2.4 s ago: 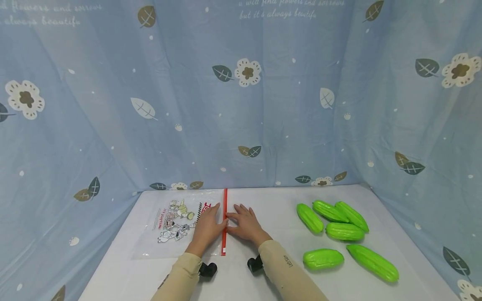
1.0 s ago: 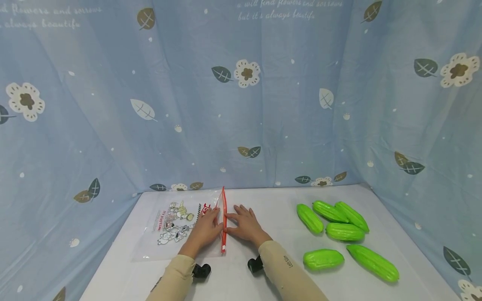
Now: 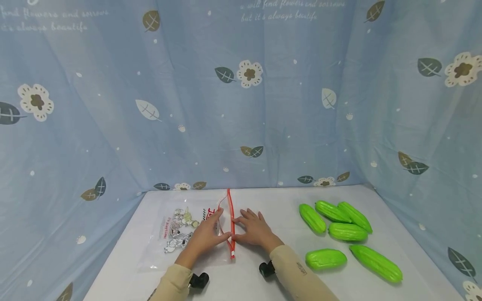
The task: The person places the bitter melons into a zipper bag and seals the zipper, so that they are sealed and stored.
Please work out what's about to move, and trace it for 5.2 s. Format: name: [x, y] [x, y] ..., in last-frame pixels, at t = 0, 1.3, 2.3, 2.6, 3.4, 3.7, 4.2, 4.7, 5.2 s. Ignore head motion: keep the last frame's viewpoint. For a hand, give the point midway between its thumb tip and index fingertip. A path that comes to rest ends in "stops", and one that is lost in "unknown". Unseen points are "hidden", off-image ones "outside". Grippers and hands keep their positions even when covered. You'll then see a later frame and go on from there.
clear printed zipper bag with red seal: [191, 230] [212, 244] [212, 243] [212, 244] [213, 244] [213, 244] [213, 244] [216, 244] [218, 244]
left hand: [224, 223] [248, 240] [252, 243] [251, 242] [247, 233] [246, 235] [247, 238] [244, 232] [245, 232]
right hand: [229, 231] [251, 247] stops

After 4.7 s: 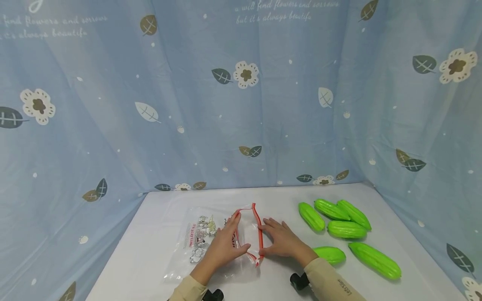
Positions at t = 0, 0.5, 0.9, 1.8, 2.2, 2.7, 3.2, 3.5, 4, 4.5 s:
green bitter melon: [326, 256] [326, 256] [326, 256] [326, 256] [326, 256] [324, 256] [325, 257] [322, 253] [309, 240] [304, 236]

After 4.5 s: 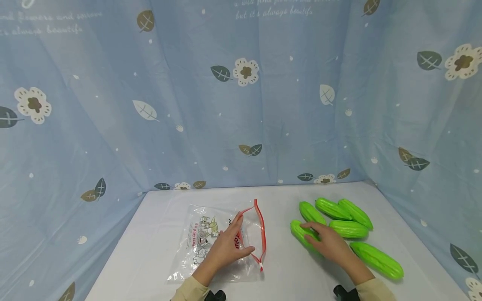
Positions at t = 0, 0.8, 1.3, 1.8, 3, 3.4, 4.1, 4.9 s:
green bitter melon: [305, 237] [302, 242] [300, 240] [297, 239] [292, 238] [288, 236] [273, 235] [259, 231]
right hand: [301, 233] [298, 237] [297, 235] [295, 234] [290, 232] [287, 231] [271, 230] [257, 226]

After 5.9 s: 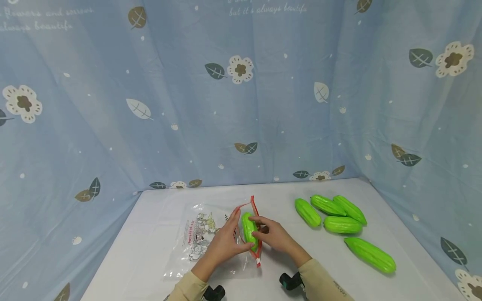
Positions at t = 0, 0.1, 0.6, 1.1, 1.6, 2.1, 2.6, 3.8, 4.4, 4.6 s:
right hand: [248, 228] [247, 228] [244, 230] [244, 230] [248, 228] [262, 227] [276, 224] [308, 208] [304, 212] [303, 213]

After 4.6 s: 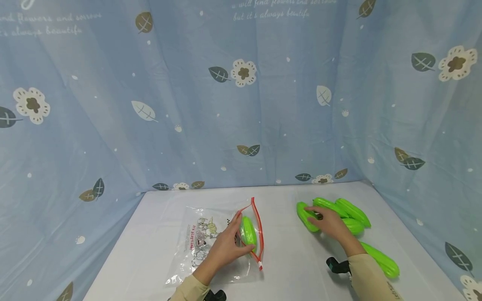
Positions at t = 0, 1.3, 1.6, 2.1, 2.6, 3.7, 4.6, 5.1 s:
green bitter melon: [308, 217] [291, 232] [288, 234] [285, 236] [285, 236] [275, 232] [265, 231] [261, 230]
right hand: [305, 216] [287, 233] [284, 237] [281, 238] [280, 238] [271, 236] [261, 234] [258, 231]

